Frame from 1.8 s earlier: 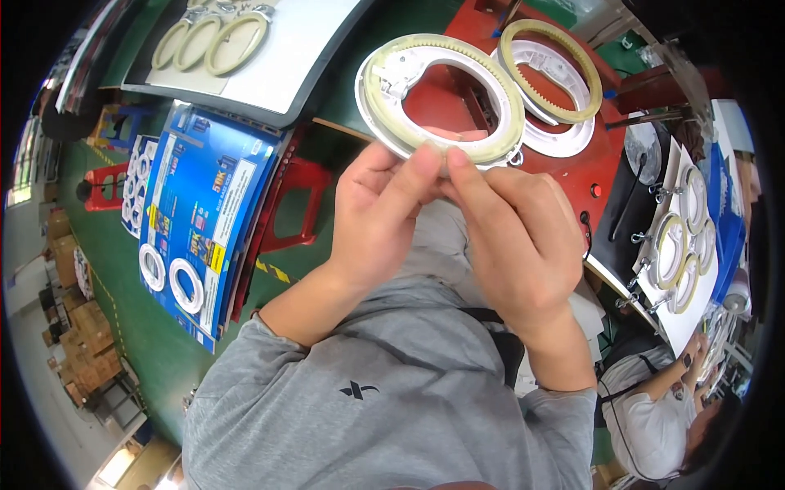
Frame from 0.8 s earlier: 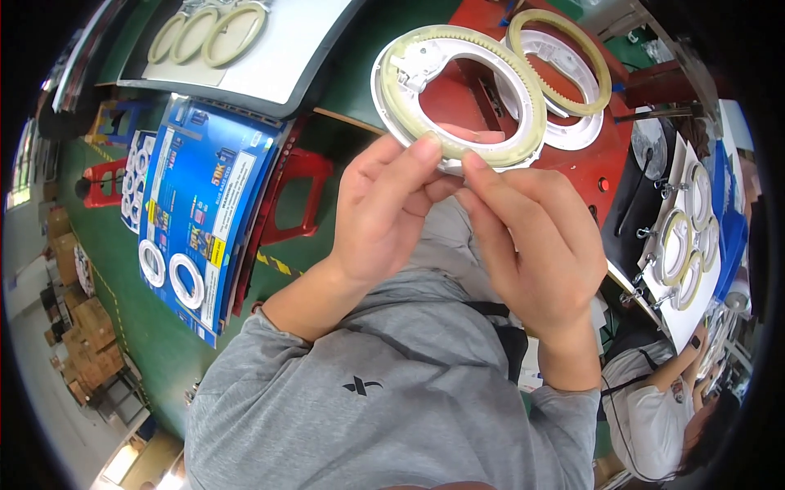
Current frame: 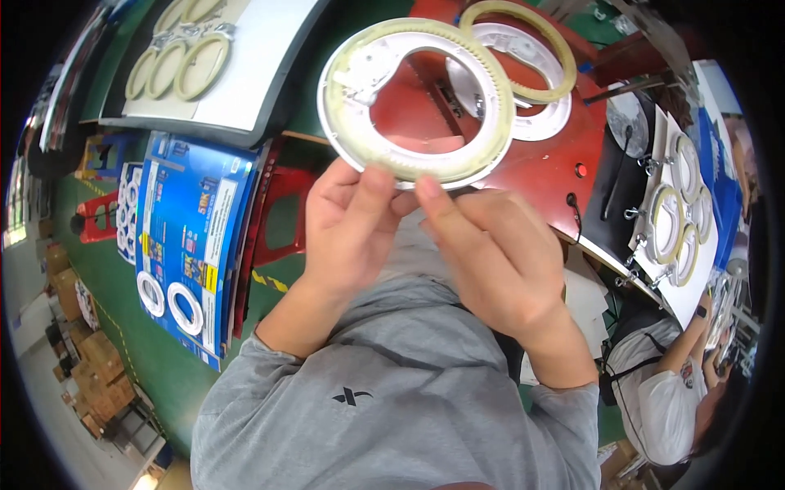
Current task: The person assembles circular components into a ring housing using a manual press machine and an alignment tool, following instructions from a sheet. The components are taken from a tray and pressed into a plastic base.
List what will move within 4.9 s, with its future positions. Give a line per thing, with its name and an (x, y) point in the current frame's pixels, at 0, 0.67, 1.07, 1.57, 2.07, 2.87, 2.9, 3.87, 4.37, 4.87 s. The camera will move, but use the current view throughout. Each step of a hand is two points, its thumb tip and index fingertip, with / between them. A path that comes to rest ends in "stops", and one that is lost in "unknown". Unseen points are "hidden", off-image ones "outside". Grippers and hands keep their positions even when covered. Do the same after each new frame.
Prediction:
white ring housing assembly with gear and snap hook: (416, 104) (416, 117) (426, 120) (478, 174) (496, 212) (494, 218) (494, 219) (462, 138) (455, 137) (452, 142)
left hand: (370, 170)/(407, 131) (372, 190)/(411, 151) (382, 203)/(418, 159) (406, 207)/(449, 164) (463, 193)/(472, 174) (474, 203)/(480, 190) (476, 204)/(481, 189) (421, 171)/(440, 147) (421, 204)/(432, 142) (416, 210)/(419, 139)
right hand: (450, 220)/(431, 182) (442, 235)/(446, 222) (438, 244)/(446, 226) (528, 239)/(529, 188) (501, 200)/(563, 111) (496, 194)/(564, 116) (497, 194)/(564, 117) (449, 277)/(468, 231) (473, 260)/(490, 254) (481, 277)/(496, 271)

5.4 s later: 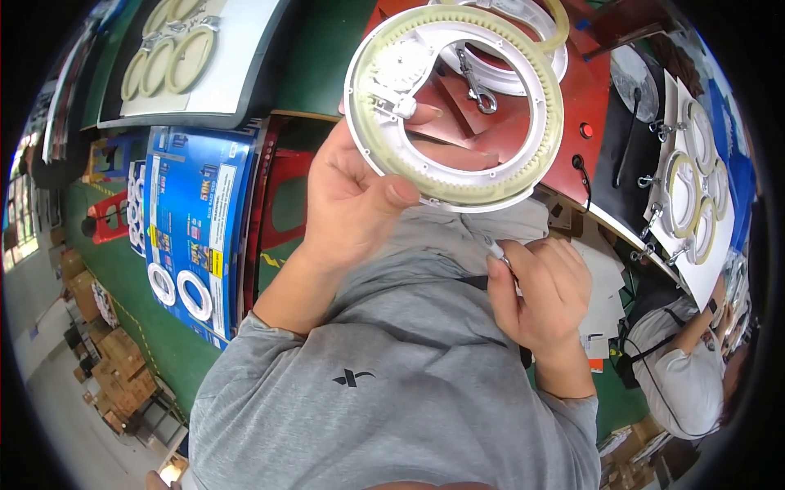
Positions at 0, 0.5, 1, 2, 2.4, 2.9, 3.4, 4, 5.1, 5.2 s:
white ring housing assembly with gear and snap hook: (454, 108) (515, 156) (539, 187) (713, 296) (714, 269) (718, 239) hidden hidden (732, 246) (732, 246)
left hand: (414, 191)/(421, 110) (460, 210)/(480, 141) (480, 182)/(482, 125) (481, 263)/(487, 259) (489, 258)/(493, 255) (485, 262)/(490, 255) (488, 264)/(491, 262) (156, 87)/(159, 71) (490, 66)/(493, 53) (488, 64)/(492, 51)
right hand: (482, 256)/(498, 241) (548, 245)/(561, 182) (529, 260)/(557, 195) (702, 326)/(704, 304) (715, 279)/(710, 274) (717, 244)/(705, 251) (633, 288)/(625, 292) (452, 234)/(445, 227) (537, 64)/(530, 42) (536, 64)/(529, 43)

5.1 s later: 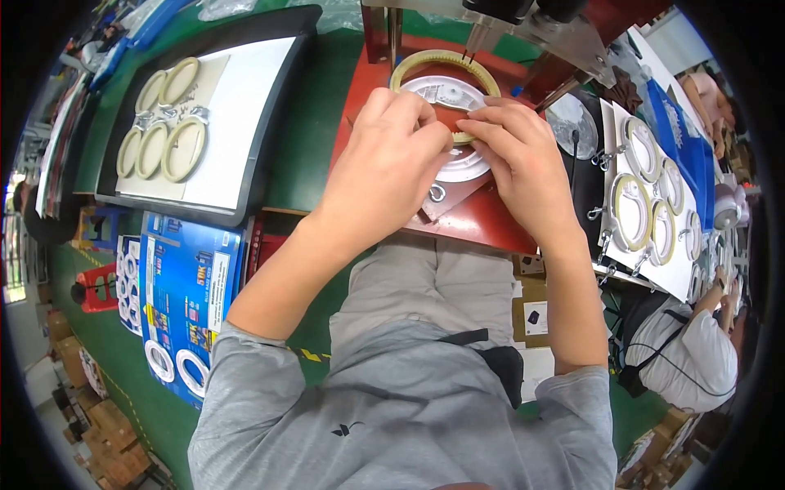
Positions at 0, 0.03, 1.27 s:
left hand: (439, 156)/(440, 145) (438, 155)/(439, 144) (401, 163)/(404, 153)
right hand: (479, 143)/(471, 125) (478, 143)/(471, 126) (461, 158)/(458, 138)

